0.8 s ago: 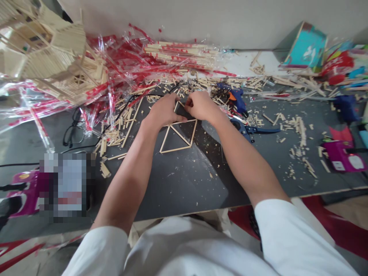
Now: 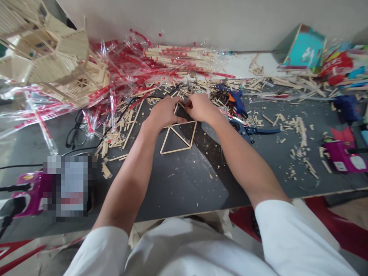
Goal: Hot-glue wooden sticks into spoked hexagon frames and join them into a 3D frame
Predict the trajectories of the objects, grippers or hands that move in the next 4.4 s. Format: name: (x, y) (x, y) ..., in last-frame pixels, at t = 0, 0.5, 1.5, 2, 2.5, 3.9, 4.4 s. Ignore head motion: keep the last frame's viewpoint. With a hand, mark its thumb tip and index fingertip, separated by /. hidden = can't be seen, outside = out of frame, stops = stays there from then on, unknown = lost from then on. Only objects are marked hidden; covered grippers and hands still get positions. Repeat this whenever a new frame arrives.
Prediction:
blue hot glue gun: (236, 100) (236, 100) (236, 100) (236, 100) (235, 99) (224, 101) (224, 102)
left hand: (183, 123)/(183, 104) (184, 122)/(184, 106) (186, 121)/(186, 113) stops
right hand: (188, 108)/(186, 110) (187, 108)/(186, 109) (190, 110)/(186, 106) (192, 109)/(188, 110) (233, 103)/(238, 100) (222, 114)/(225, 108) (222, 113)/(223, 106)

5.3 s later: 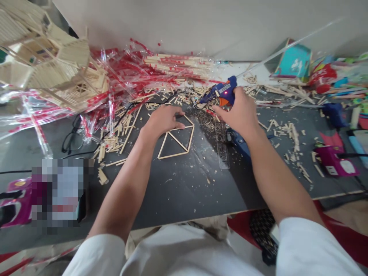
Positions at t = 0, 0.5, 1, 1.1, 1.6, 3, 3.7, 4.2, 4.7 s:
blue hot glue gun: (224, 91) (199, 88) (199, 90) (199, 91) (198, 92) (198, 91) (205, 95) (208, 96) (208, 96)
left hand: (183, 127)/(183, 116) (183, 126)/(183, 115) (184, 126)/(183, 115) (185, 126)/(183, 115) (183, 126)/(183, 114) (183, 126)/(183, 114) (183, 126)/(183, 114) (183, 125)/(183, 115) (176, 115)/(174, 112)
right hand: (213, 106)/(225, 93) (203, 100)/(202, 90) (203, 100)/(201, 95) (203, 101)/(201, 96) (204, 102)/(201, 96) (205, 101)/(201, 95) (203, 104)/(209, 93) (186, 117)/(183, 116) (186, 116)/(184, 118)

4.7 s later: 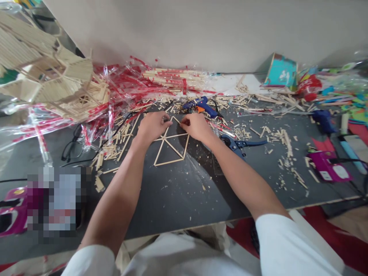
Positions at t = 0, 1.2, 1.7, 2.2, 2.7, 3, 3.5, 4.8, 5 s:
left hand: (172, 124)/(170, 121) (171, 123)/(170, 122) (171, 123)/(170, 122) (171, 123)/(170, 123) (171, 123)/(170, 122) (171, 124)/(170, 122) (170, 124)/(169, 122) (174, 125)/(181, 121) (173, 125)/(181, 121)

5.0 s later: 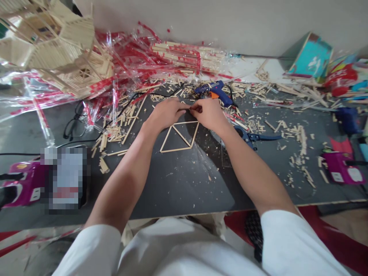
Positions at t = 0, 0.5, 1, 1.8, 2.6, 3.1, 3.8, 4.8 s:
blue hot glue gun: (217, 90) (217, 90) (217, 90) (213, 90) (214, 67) (203, 77) (201, 79) (222, 89)
right hand: (192, 111)/(188, 112) (194, 107)/(191, 109) (201, 104)/(200, 108) (209, 101)/(218, 96) (210, 79)/(219, 69) (206, 85)/(206, 76) (204, 84)/(203, 80) (201, 64)/(209, 66)

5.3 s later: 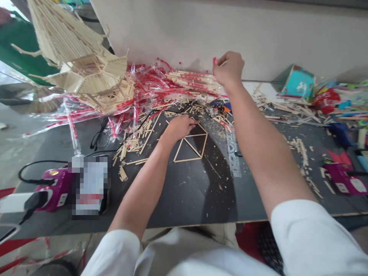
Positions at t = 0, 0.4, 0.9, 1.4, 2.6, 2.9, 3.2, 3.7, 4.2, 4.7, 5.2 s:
short wooden stick: hidden hidden hidden hidden (153, 194) (159, 187) (208, 130) (217, 137) (216, 137) (217, 136) (215, 140)
red and clear plastic wrapper: (215, 64) (148, 75) hidden hidden hidden hidden hidden hidden hidden hidden hidden
left hand: (193, 125)/(198, 122) (191, 125)/(194, 122) (193, 125)/(198, 122) (192, 125)/(196, 121) (177, 139)/(176, 137) (164, 150)/(163, 149) (163, 151)/(163, 149) (166, 154)/(165, 151) (156, 154)/(156, 156) (163, 148)/(165, 147) (176, 150)/(175, 149)
right hand: (212, 61)/(213, 65) (154, 83)/(151, 79) (200, 86)/(195, 85) (240, 131)/(234, 128) (163, 188)/(166, 188) (171, 180)/(173, 179) (219, 137)/(218, 138) (220, 142)/(217, 141) (219, 142)/(217, 140) (219, 143)/(217, 140) (211, 138)/(208, 135)

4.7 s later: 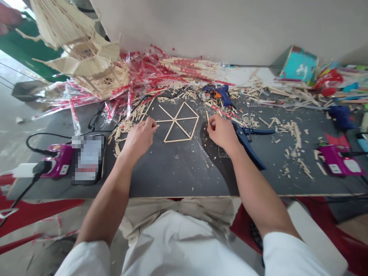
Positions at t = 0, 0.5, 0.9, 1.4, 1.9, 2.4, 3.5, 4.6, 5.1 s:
short wooden stick: (208, 120) (207, 123) (208, 120) (207, 118) (204, 115) (203, 115) (201, 116) (204, 118) (204, 118)
left hand: (154, 128)/(156, 128) (166, 131)/(167, 131) (181, 121)/(181, 123) (190, 118)/(189, 121) (189, 118)/(189, 121) (189, 117)/(189, 121) (190, 117)/(190, 120) (183, 112)/(183, 112) (182, 112)/(183, 110)
right hand: (210, 126)/(208, 124) (203, 121)/(200, 119) (205, 119)/(201, 118) (206, 123)/(207, 122) (207, 122)/(208, 127) (205, 122)/(206, 124) (204, 120)/(202, 123) (199, 108)/(198, 110) (192, 108)/(191, 110)

